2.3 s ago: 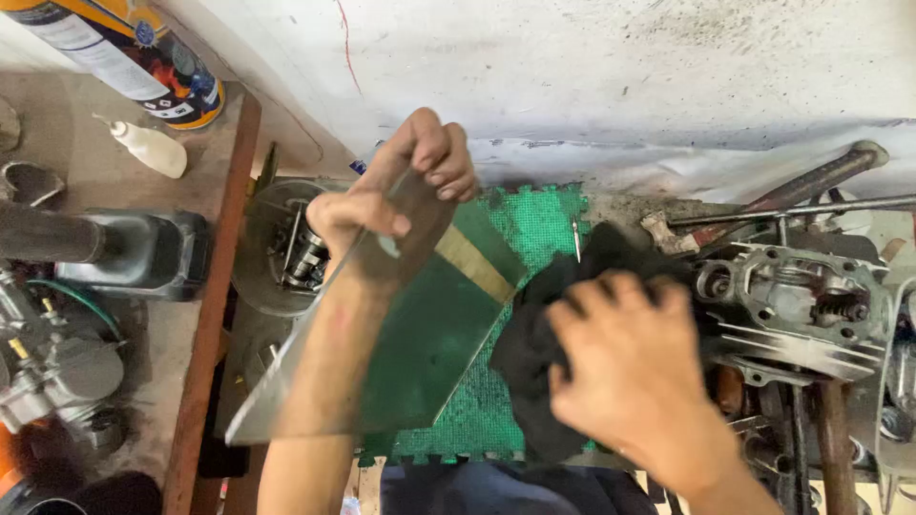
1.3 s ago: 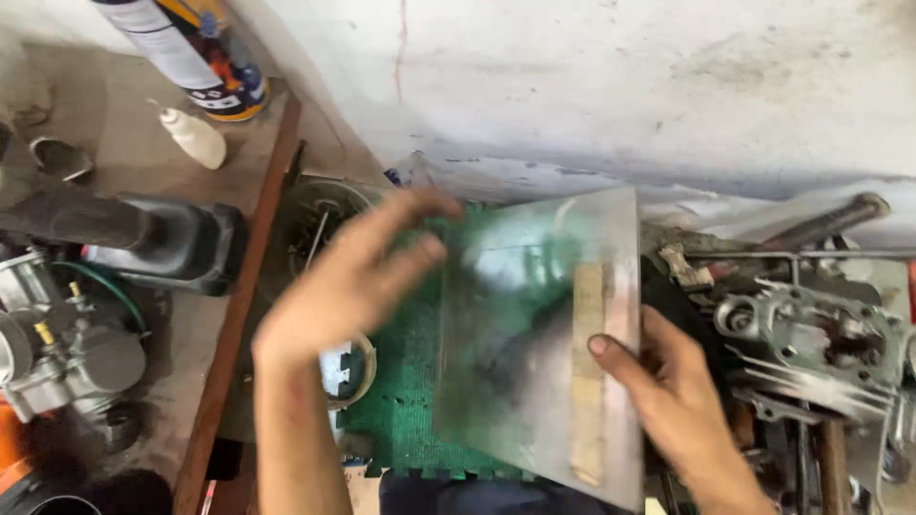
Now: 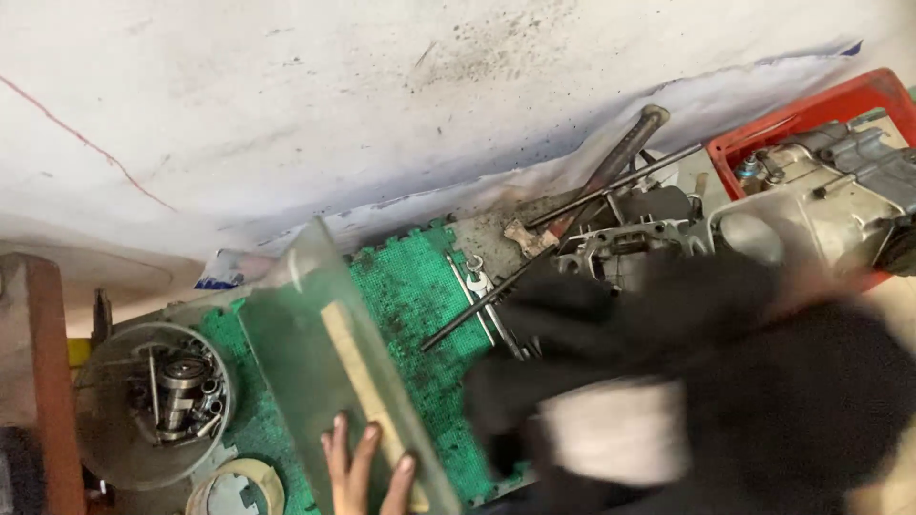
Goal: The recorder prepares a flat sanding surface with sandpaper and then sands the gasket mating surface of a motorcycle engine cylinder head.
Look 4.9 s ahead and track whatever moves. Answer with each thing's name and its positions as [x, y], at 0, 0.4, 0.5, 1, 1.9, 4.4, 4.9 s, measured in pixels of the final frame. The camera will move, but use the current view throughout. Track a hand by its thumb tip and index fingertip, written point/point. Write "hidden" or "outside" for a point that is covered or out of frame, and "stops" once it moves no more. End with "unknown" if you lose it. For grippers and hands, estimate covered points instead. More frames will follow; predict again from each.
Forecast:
glass plate: [343, 393] [371, 374] [368, 366] stops
black cloth: [687, 386] [807, 248] [821, 232] [901, 140] [727, 180] stops
left hand: [412, 467]/[409, 453] [427, 445]/[459, 407] [432, 445]/[458, 405] [454, 456]/[454, 408] [431, 432]/[415, 394] unknown

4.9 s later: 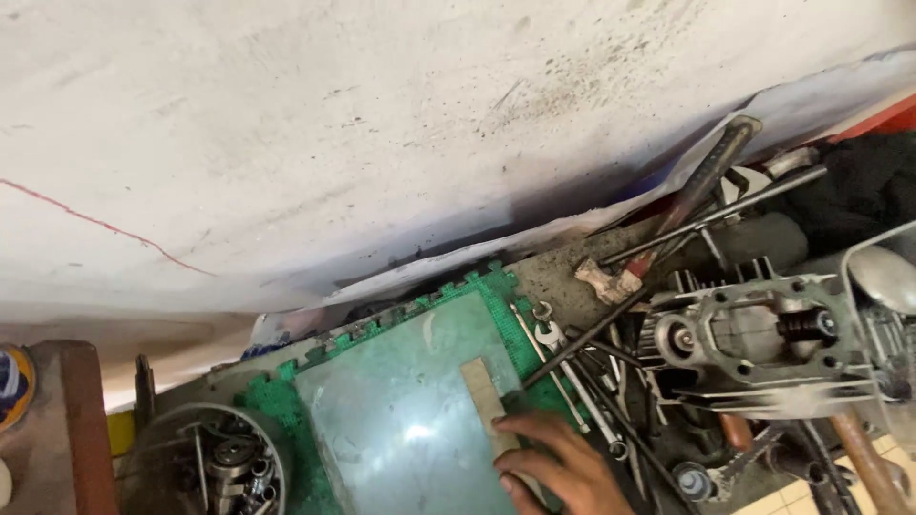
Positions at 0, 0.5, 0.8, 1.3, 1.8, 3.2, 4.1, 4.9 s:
glass plate: [422, 422] [422, 422] [422, 422] [422, 422] [440, 449] outside outside outside
dark gray sandpaper sheet: hidden [430, 498] [455, 462] [448, 458] [453, 454] outside outside outside
masking tape strip: hidden [435, 447] [411, 350] [404, 335] [404, 335] outside outside outside
right hand: [504, 479]/[507, 469] [549, 500]/[527, 468] [500, 442]/[504, 381] [479, 427]/[473, 389] [477, 424]/[476, 380] outside outside/[456, 510] outside

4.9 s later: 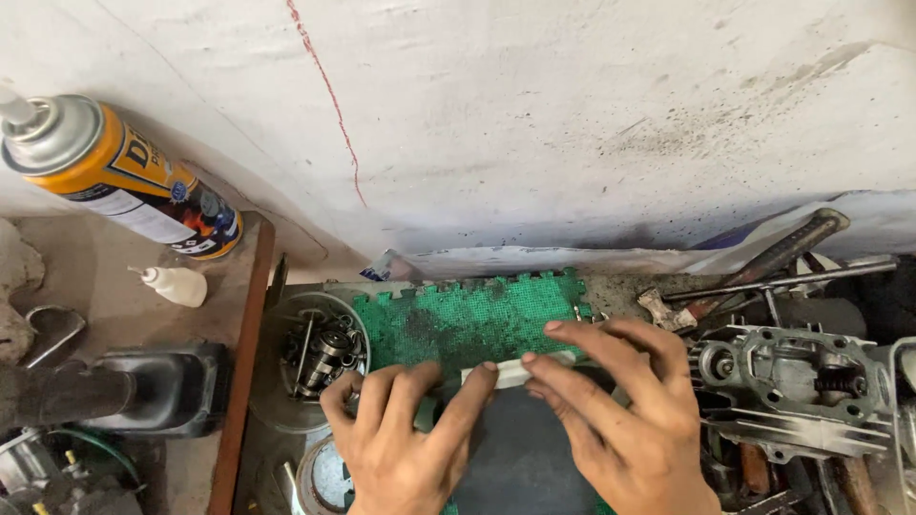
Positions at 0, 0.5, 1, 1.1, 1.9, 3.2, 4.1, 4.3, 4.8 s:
glass plate: [504, 451] [509, 454] [504, 431] [485, 409] [475, 392] [460, 395] [499, 428] [504, 418] [495, 422]
dark gray sandpaper sheet: [518, 455] [522, 456] [520, 442] [498, 416] [493, 398] [479, 395] [505, 429] [507, 419] [499, 416]
masking tape strip: [508, 372] [516, 373] [506, 334] [472, 313] [445, 308] [452, 287] [495, 318] [494, 310] [485, 319]
left hand: [471, 397]/[472, 370] [476, 393]/[461, 367] [458, 351]/[452, 332] [440, 329]/[432, 311] [414, 334]/[402, 319] [427, 301]/[416, 291] [458, 325]/[455, 310] [469, 318]/[466, 303] [470, 335]/[465, 303]
right hand: [532, 393]/[531, 361] [570, 377]/[566, 350] [576, 326]/[574, 298] [616, 348]/[632, 300] [598, 394]/[565, 349] [554, 429]/[555, 388] [587, 431]/[608, 400] [567, 431]/[590, 388] [528, 489]/[541, 410]

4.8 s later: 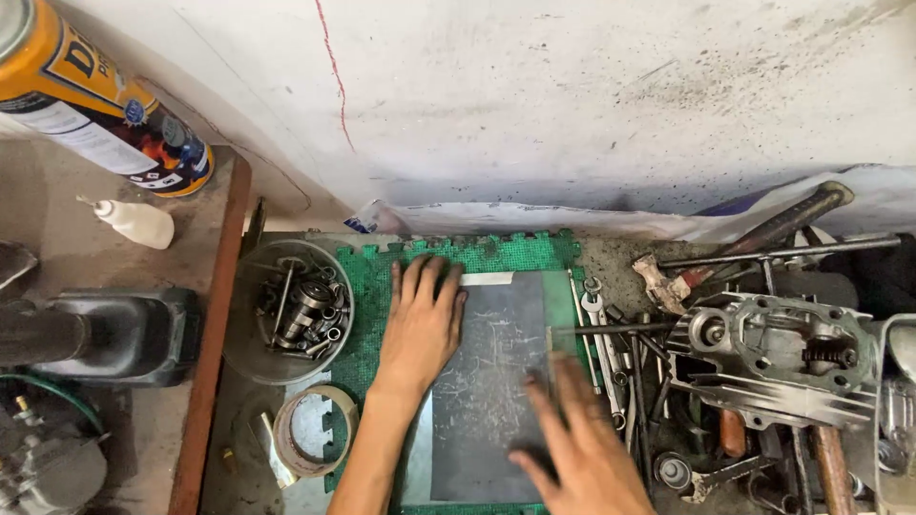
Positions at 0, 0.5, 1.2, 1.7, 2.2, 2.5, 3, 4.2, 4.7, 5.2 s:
masking tape roll: [315, 429] [315, 429] [295, 442] [460, 469] [456, 415] [439, 417] [458, 423] [328, 451] stops
masking tape strip: hidden hidden hidden hidden [527, 431] [532, 436] hidden [509, 476] [488, 487] [482, 492]
left hand: [461, 300]/[458, 267] [458, 394]/[450, 344] [366, 451]/[305, 384] [513, 495]/[481, 426] [495, 461]/[452, 442] [495, 446]/[492, 421] [509, 461]/[512, 423] [490, 513]/[485, 446] [469, 506]/[471, 468] [465, 508]/[472, 480]
right hand: [513, 455]/[530, 379] [503, 494]/[495, 463] [497, 467]/[487, 440] [530, 473]/[528, 452] [568, 435]/[565, 426] [571, 434]/[567, 420] [556, 451]/[545, 427] [531, 476]/[521, 463] [504, 503]/[504, 484] [500, 506]/[498, 491]

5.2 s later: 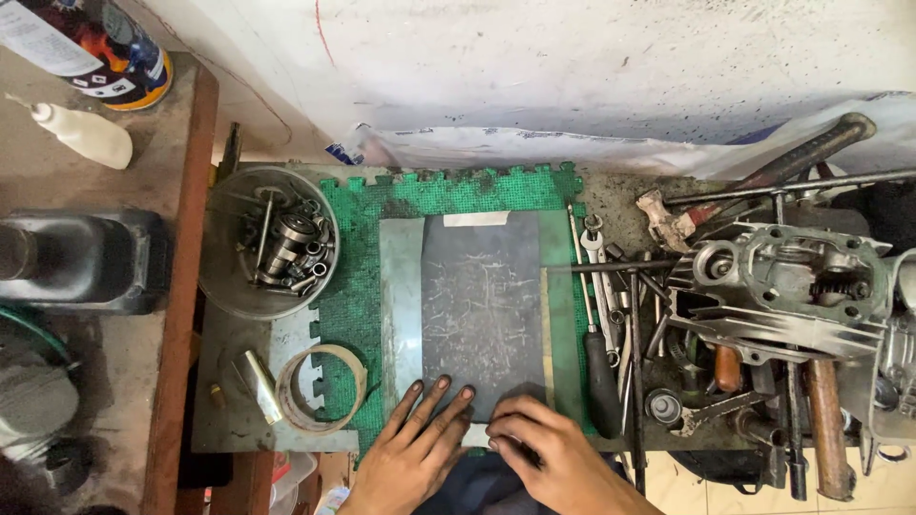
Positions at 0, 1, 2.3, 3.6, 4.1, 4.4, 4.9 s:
glass plate: [478, 326] [478, 326] [493, 304] [503, 288] [505, 324] [493, 332] [483, 338]
dark gray sandpaper sheet: [484, 322] [484, 322] [507, 293] [518, 284] [514, 313] [499, 324] [487, 333]
masking tape strip: [477, 435] [481, 440] [584, 389] [654, 395] [619, 441] [544, 445] [504, 447]
left hand: [459, 450]/[466, 423] [460, 459]/[472, 423] [479, 419]/[485, 412] [532, 375]/[525, 345] [509, 428]/[497, 400] unknown
right hand: [494, 448]/[493, 434] [511, 471]/[492, 430] [556, 422]/[520, 382] [572, 366]/[618, 383] [612, 417]/[618, 387] [604, 417]/[600, 383] [539, 407]/[537, 382]

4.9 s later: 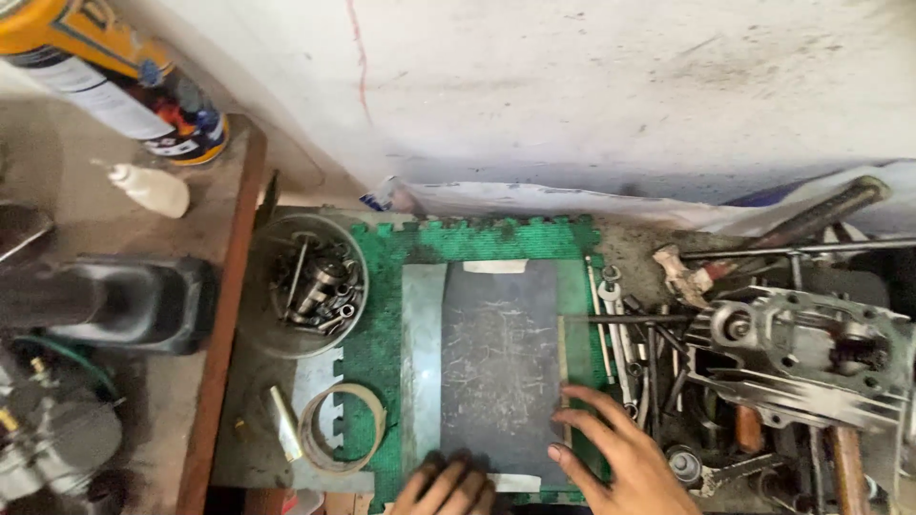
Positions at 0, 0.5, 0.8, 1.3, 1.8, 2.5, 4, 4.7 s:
masking tape roll: [342, 426] [388, 441] [477, 436] [475, 405] [483, 432] [342, 396] [350, 393] [350, 393]
masking tape strip: hidden hidden hidden [538, 438] [561, 419] [588, 397] [569, 349] [573, 348]
left hand: [478, 503]/[486, 487] [419, 466]/[383, 392] [503, 474]/[482, 429] [526, 440]/[510, 405] [526, 454]/[521, 438] [384, 402]/[361, 356] [558, 349]/[558, 331] [554, 375]/[561, 317]
right hand: [554, 446]/[552, 420] [496, 455]/[490, 416] [535, 457]/[525, 438] [576, 450]/[572, 441] [560, 471]/[552, 445] [591, 409]/[609, 342] [582, 345]/[612, 364] [575, 356]/[584, 339]

